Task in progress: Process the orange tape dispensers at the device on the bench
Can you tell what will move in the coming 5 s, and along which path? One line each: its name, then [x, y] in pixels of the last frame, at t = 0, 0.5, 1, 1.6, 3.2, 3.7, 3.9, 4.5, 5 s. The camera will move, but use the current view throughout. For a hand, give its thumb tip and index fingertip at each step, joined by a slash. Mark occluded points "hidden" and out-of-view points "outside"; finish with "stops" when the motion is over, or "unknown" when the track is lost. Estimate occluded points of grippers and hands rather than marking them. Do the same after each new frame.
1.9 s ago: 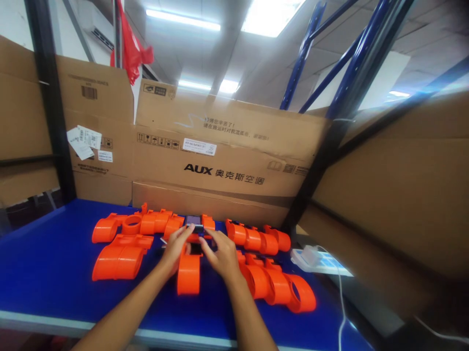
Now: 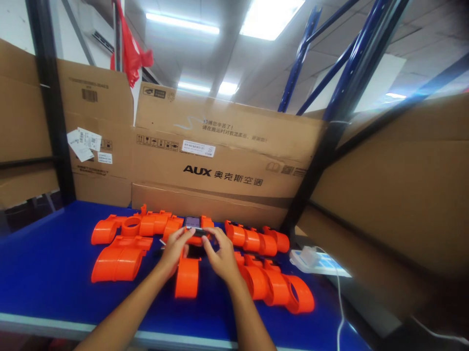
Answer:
orange tape dispenser: [188, 272] [178, 260] [183, 265] [189, 270] [162, 247] [180, 243] [182, 242] [219, 210] [220, 228]
left hand: [193, 228]/[193, 233] [177, 216]/[182, 229] unknown
right hand: [206, 237]/[203, 229] [198, 243]/[192, 236] [202, 229]/[199, 230] [201, 227]/[199, 228] [181, 239]/[176, 238] [190, 232]/[187, 218] [183, 245]/[183, 225] [216, 211]/[222, 206] [215, 215]/[224, 213]

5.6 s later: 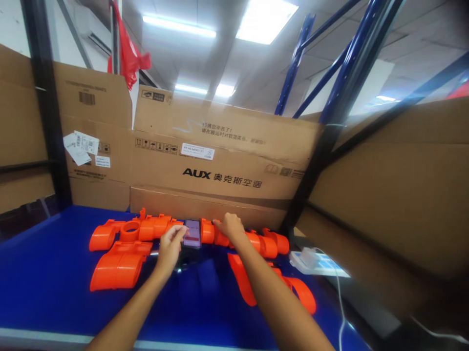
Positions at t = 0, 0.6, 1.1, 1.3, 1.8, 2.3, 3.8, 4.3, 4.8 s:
orange tape dispenser: [236, 238] [236, 238] [239, 232] [241, 229] [219, 225] [191, 255] [201, 274] [181, 265] [186, 270]
left hand: [185, 227]/[187, 228] [185, 227]/[187, 227] [185, 228]/[187, 229] [187, 229]/[188, 230] [187, 226]/[192, 220] [186, 228]/[188, 226] [197, 237]/[199, 231] [181, 225]/[183, 236] unknown
right hand: [217, 220]/[225, 218] [231, 225]/[235, 223] unknown

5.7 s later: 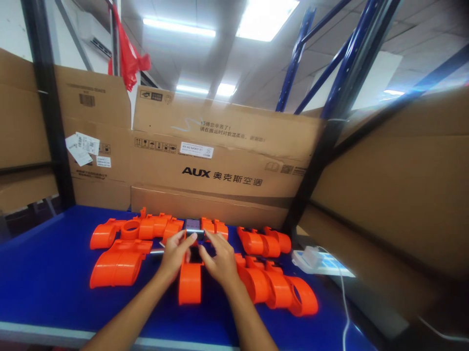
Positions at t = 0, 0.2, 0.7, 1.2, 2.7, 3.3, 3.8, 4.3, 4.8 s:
orange tape dispenser: [190, 277] [189, 277] [191, 277] [192, 271] [188, 280] [187, 277] [190, 281] [167, 258] [164, 266]
left hand: [196, 234]/[196, 235] [196, 234]/[196, 236] [197, 235]/[195, 239] [191, 228]/[193, 235] [194, 233]/[193, 237] [192, 231]/[190, 235] [197, 234]/[196, 238] [176, 215]/[179, 227] [169, 218]/[174, 237]
right hand: [203, 245]/[203, 229] [203, 246]/[202, 229] [204, 245]/[201, 230] [207, 244]/[201, 229] [220, 235]/[215, 231] [219, 242]/[216, 239] [205, 244]/[200, 235] [209, 240]/[209, 231] [193, 255]/[189, 251]

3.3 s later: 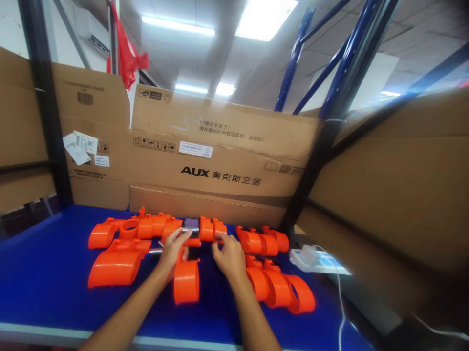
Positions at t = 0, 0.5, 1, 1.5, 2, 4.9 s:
orange tape dispenser: [186, 276] [189, 280] [166, 257] [163, 266] [164, 268] hidden
left hand: [191, 231]/[189, 235] [196, 234]/[195, 237] [175, 215]/[178, 226] [168, 218]/[173, 237] [170, 220]/[177, 236] unknown
right hand: [218, 242]/[215, 238] [203, 244]/[199, 234] [208, 239]/[208, 231] [192, 254]/[188, 250] [188, 245]/[186, 242] [182, 239]/[181, 242]

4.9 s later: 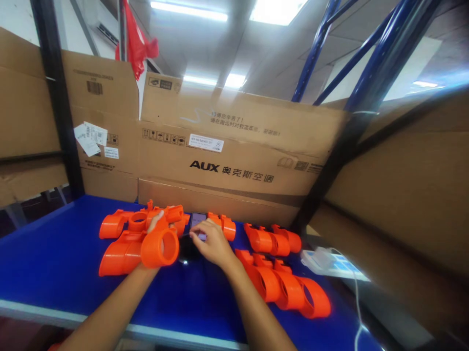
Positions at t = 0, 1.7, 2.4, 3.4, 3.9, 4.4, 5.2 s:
orange tape dispenser: hidden [184, 251] [239, 210] [243, 236] stops
orange tape dispenser: [259, 239] [259, 239] hidden hidden [260, 241] [263, 227] [203, 228]
right hand: [191, 234]/[190, 237] [204, 216]/[200, 214] [234, 213]/[241, 204] [247, 221]/[254, 219] [257, 231]/[261, 231] [259, 215]/[268, 217] [202, 231]/[205, 219]

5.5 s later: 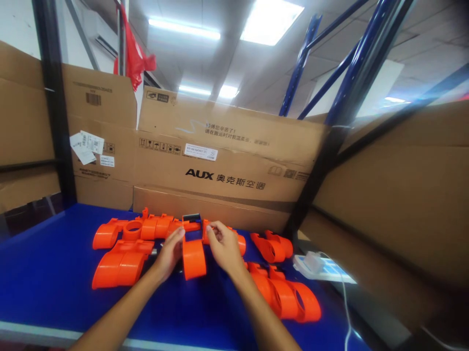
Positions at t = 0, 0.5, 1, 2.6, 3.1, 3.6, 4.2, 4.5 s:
orange tape dispenser: [193, 254] [195, 272] [193, 275] hidden hidden hidden [196, 273] [192, 272]
left hand: [185, 231]/[189, 229] [193, 240]/[197, 231] [195, 240]/[196, 230] unknown
right hand: [206, 229]/[204, 233] [208, 243]/[210, 249] [209, 248]/[213, 257] [193, 262]/[190, 259] [189, 267]/[186, 264] [199, 256]/[197, 255] [208, 241]/[208, 230] [206, 244]/[207, 230]

